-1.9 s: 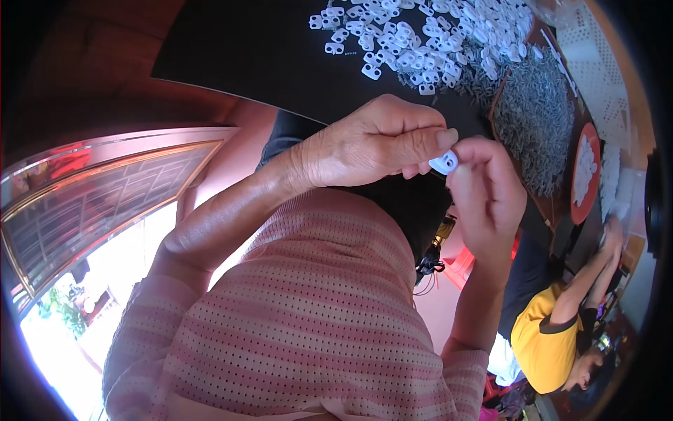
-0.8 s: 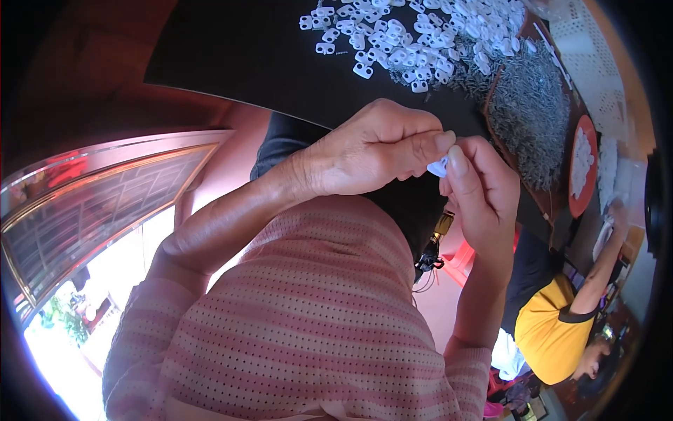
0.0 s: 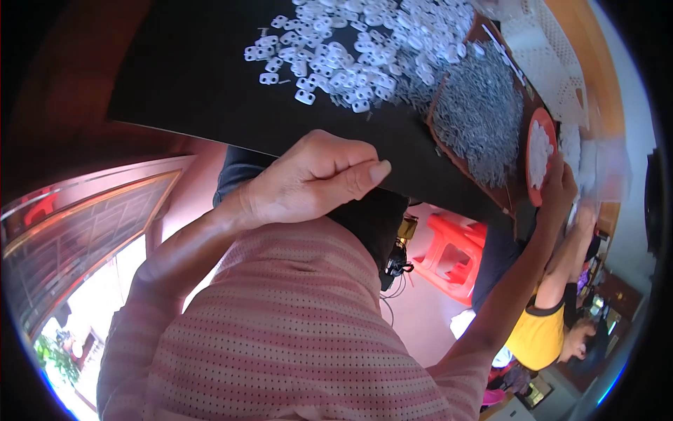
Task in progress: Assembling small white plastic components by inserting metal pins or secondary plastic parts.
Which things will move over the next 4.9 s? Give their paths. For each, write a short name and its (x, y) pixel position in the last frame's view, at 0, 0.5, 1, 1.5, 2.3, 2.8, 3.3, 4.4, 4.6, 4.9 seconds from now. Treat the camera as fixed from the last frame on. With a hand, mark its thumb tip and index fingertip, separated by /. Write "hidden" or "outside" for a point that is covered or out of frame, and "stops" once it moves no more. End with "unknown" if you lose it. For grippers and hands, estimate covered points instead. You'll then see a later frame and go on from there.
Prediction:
left hand: (382, 167)/(353, 191) (388, 175)/(350, 183) (386, 178)/(347, 186) (384, 181)/(347, 187) (387, 180)/(349, 185) (386, 178)/(349, 184) (385, 176)/(364, 171) (385, 146)/(383, 148) (390, 137)/(389, 156) (386, 138)/(388, 162)
right hand: (559, 154)/(550, 158) (396, 68)/(398, 61) (360, 36)/(357, 22) (359, 37)/(361, 29) (350, 53)/(350, 39) (347, 49)/(355, 45) (393, 84)/(390, 68) (400, 132)/(397, 130) (406, 126)/(397, 127) (412, 121)/(400, 120)

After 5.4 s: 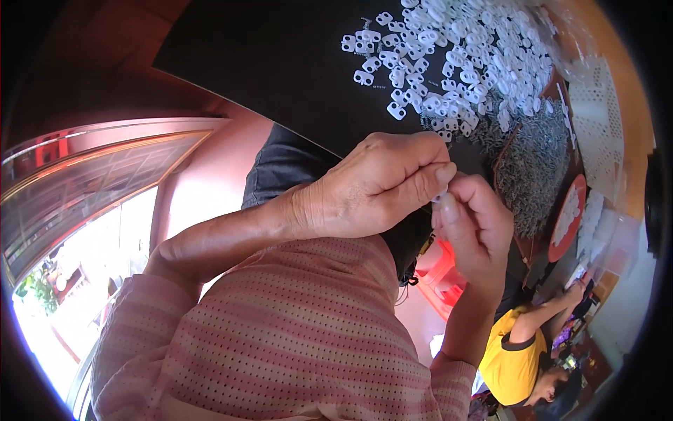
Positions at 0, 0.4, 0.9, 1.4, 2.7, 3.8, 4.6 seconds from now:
white two-hole plastic insert: (440, 197) (443, 190) (448, 182) (444, 181) (451, 166) (448, 175) (451, 177)
left hand: (446, 182)/(433, 189) (451, 175)/(435, 179) (436, 182)/(430, 185) (434, 179)/(430, 183) (446, 166)/(445, 174) (446, 173)/(442, 183) (449, 177)/(445, 185)
right hand: (439, 200)/(445, 204) (444, 185)/(452, 191) (463, 94)/(469, 91) (448, 80)/(456, 77) (473, 165)/(475, 168) (460, 163)/(471, 172) (461, 163)/(465, 176)

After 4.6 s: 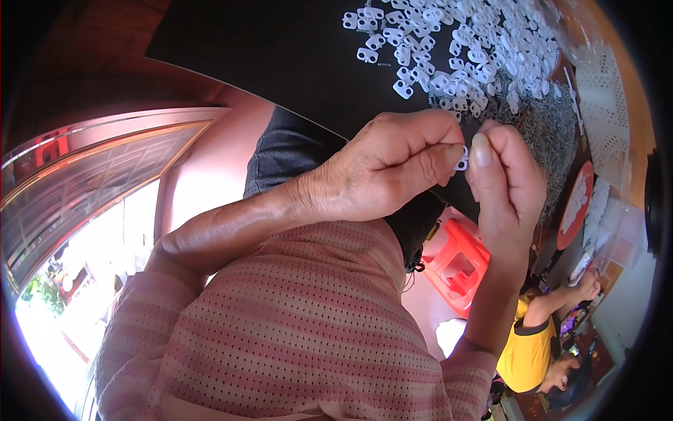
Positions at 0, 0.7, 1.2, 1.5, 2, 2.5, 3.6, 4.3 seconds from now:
white two-hole plastic insert: (462, 158) (462, 159) (463, 157) (462, 159) (463, 161) (458, 181) (452, 123) (431, 122)
left hand: (460, 158)/(455, 166) (459, 156)/(456, 165) (457, 154)/(454, 164) (457, 155)/(451, 167) (459, 157)/(452, 170) (452, 172)/(443, 184) (436, 110)/(448, 133) (412, 110)/(426, 133)
right hand: (471, 143)/(476, 157) (476, 145)/(472, 154) (469, 147)/(469, 160) (474, 151)/(471, 161) (473, 149)/(469, 153) (467, 149)/(463, 169) (443, 165)/(452, 162) (445, 152)/(452, 143)

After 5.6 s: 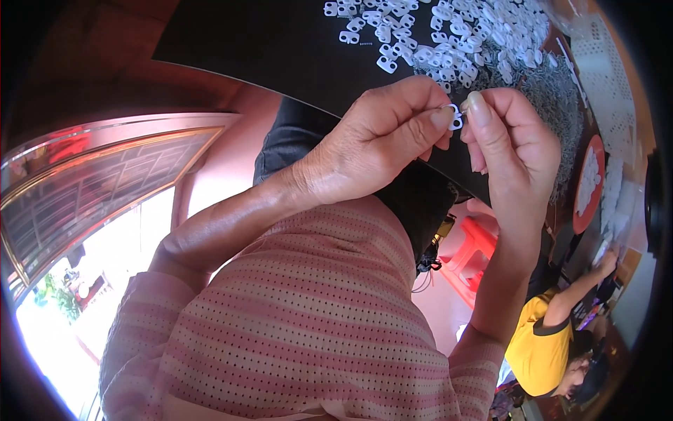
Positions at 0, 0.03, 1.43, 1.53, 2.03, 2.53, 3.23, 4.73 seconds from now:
white two-hole plastic insert: (454, 118) (454, 117) (449, 121) (452, 121) (452, 124) (450, 124) (446, 123) (442, 133)
small metal spring: (463, 113) (462, 112) hidden hidden (459, 120) (458, 120) (456, 119) (456, 130)
left hand: (448, 116)/(448, 127) (448, 116)/(448, 128) (442, 114)/(442, 134) (442, 116)/(443, 134) (443, 120)/(444, 136) (442, 119)/(443, 135) (436, 117)/(438, 136) (432, 132)/(432, 143)
right hand: (472, 100)/(466, 109) (471, 99)/(466, 109) (459, 102)/(457, 122) (461, 103)/(456, 121) (468, 111)/(459, 122) (459, 109)/(466, 126) (470, 110)/(454, 130) (472, 77)/(462, 79)

